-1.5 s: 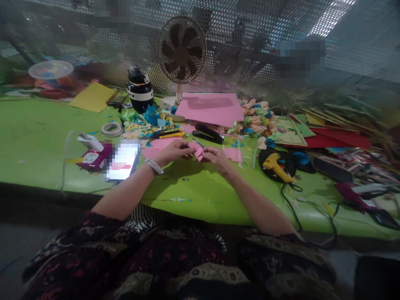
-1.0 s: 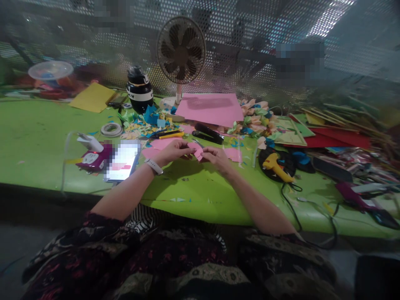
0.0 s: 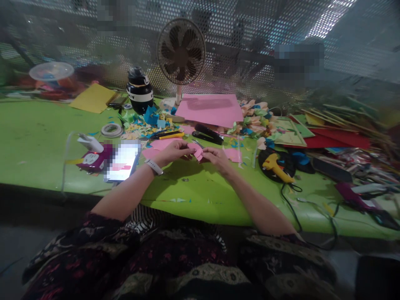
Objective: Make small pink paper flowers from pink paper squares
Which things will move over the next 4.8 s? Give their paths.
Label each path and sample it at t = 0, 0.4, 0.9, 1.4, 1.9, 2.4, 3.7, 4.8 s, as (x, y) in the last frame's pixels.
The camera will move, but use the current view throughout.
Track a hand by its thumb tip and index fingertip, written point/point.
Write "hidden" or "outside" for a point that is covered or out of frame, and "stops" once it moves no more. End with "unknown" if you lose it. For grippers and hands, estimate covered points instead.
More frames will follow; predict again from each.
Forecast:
small folded pink paper piece: (197, 151) (197, 151) (197, 152) (198, 153) (197, 153) (187, 159) (194, 151) (197, 151)
left hand: (198, 151)/(193, 154) (197, 151)/(194, 154) (198, 152)/(195, 155) (199, 153)/(196, 157) (201, 157)/(199, 159) (190, 132)/(185, 143) (194, 147)/(197, 144) (196, 148)/(198, 144)
right hand: (199, 154)/(197, 156) (199, 154)/(197, 156) (199, 155)/(197, 157) (197, 157)/(195, 155) (197, 155)/(196, 153) (194, 157)/(192, 153) (198, 154)/(193, 150) (197, 154)/(197, 147)

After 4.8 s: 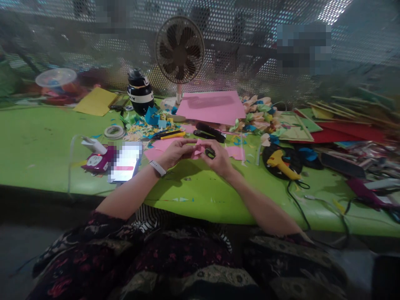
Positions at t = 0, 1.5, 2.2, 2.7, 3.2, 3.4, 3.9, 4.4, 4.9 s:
left hand: (198, 147)/(199, 143) (200, 157)/(202, 140) (196, 146)/(199, 143) (196, 147)/(200, 144) (196, 149)/(200, 145) (197, 149)/(200, 143) (198, 148)/(200, 141) (198, 149)/(199, 138) (197, 145)/(195, 137)
right hand: (199, 153)/(198, 146) (200, 150)/(202, 139) (205, 146)/(204, 139) (203, 149)/(203, 139) (203, 151)/(202, 141) (202, 151)/(201, 141) (204, 150)/(202, 145) (203, 150)/(198, 146) (198, 153)/(193, 143)

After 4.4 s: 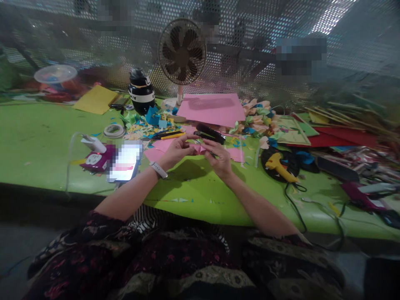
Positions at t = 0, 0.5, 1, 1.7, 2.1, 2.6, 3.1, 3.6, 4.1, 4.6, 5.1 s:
left hand: (198, 150)/(200, 139) (197, 146)/(196, 138) (198, 148)/(200, 146) (193, 139)/(194, 136) (193, 144)/(196, 139) (197, 146)/(198, 144) (195, 145)/(195, 142) (196, 145)/(196, 143) (195, 148)/(199, 147) (196, 149)/(201, 148) (198, 152)/(203, 148)
right hand: (204, 151)/(198, 146) (199, 154)/(194, 144) (204, 149)/(202, 150) (205, 147)/(205, 147) (205, 148)/(205, 147) (208, 146)/(208, 142) (211, 143)/(209, 141) (209, 146)/(208, 144) (204, 151)/(200, 147) stops

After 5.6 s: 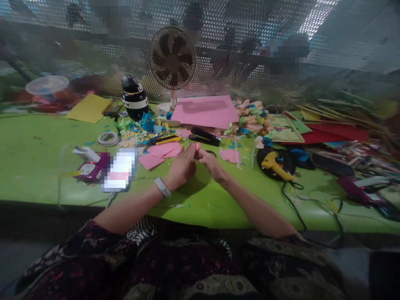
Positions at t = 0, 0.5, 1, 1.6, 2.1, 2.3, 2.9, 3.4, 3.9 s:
left hand: (191, 163)/(197, 145) (192, 151)/(192, 153) (198, 153)/(197, 154) (196, 153)/(194, 155) (190, 143)/(186, 143) (192, 148)/(190, 143) (193, 150)/(190, 140) (195, 154)/(195, 145) (192, 152)/(194, 152)
right hand: (196, 160)/(184, 149) (196, 153)/(195, 151) (197, 153)/(200, 153) (195, 154)/(197, 157) (203, 147)/(202, 149) (201, 149)/(199, 149) (203, 150)/(204, 147) (200, 152)/(197, 152) (198, 152)/(197, 152)

